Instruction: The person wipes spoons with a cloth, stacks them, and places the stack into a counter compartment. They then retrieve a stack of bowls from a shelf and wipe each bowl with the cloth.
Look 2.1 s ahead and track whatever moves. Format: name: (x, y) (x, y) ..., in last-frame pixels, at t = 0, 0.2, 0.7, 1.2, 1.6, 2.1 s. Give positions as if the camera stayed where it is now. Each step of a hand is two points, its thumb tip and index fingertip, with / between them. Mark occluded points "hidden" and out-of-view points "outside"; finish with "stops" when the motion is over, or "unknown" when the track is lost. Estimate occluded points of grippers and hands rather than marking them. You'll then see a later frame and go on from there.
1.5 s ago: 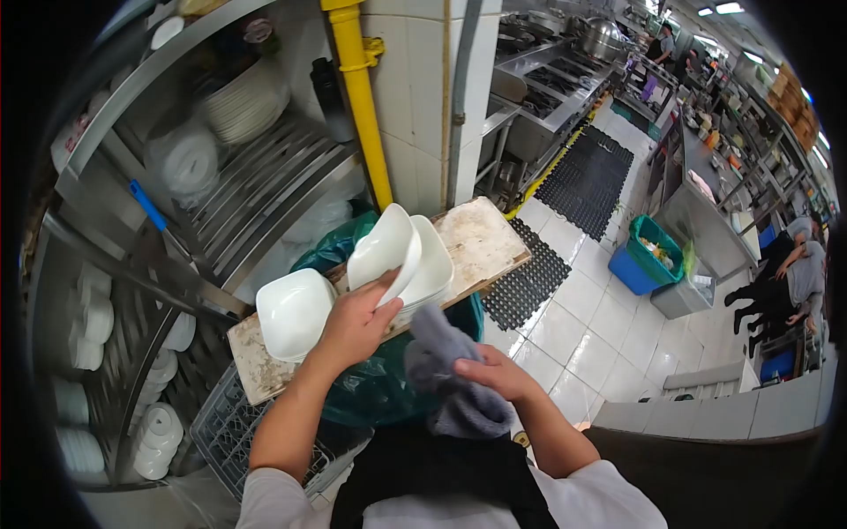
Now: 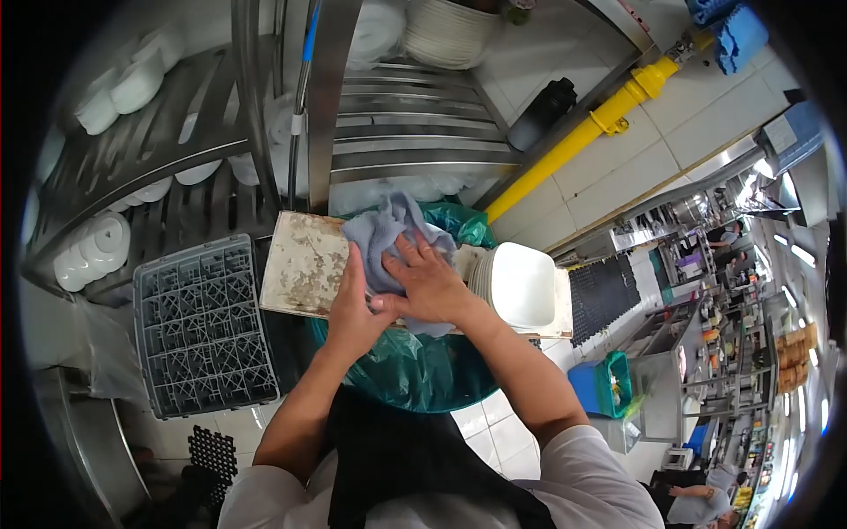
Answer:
grey-blue cloth: (394, 245) (389, 271) (471, 379) (519, 377) (476, 285) (432, 409)
white square bowl: (411, 257) (411, 257) (411, 257) (415, 265) (425, 272) (443, 284)
left hand: (397, 307)/(349, 240) (396, 303)/(351, 235) (389, 307)/(388, 297) (410, 316)/(411, 299) (438, 372)/(438, 344) (446, 352)/(447, 322)
right hand: (377, 302)/(389, 249) (391, 315)/(386, 271) (487, 400)/(461, 369) (527, 408)/(509, 364) (483, 340)/(502, 281) (425, 368)/(394, 363)

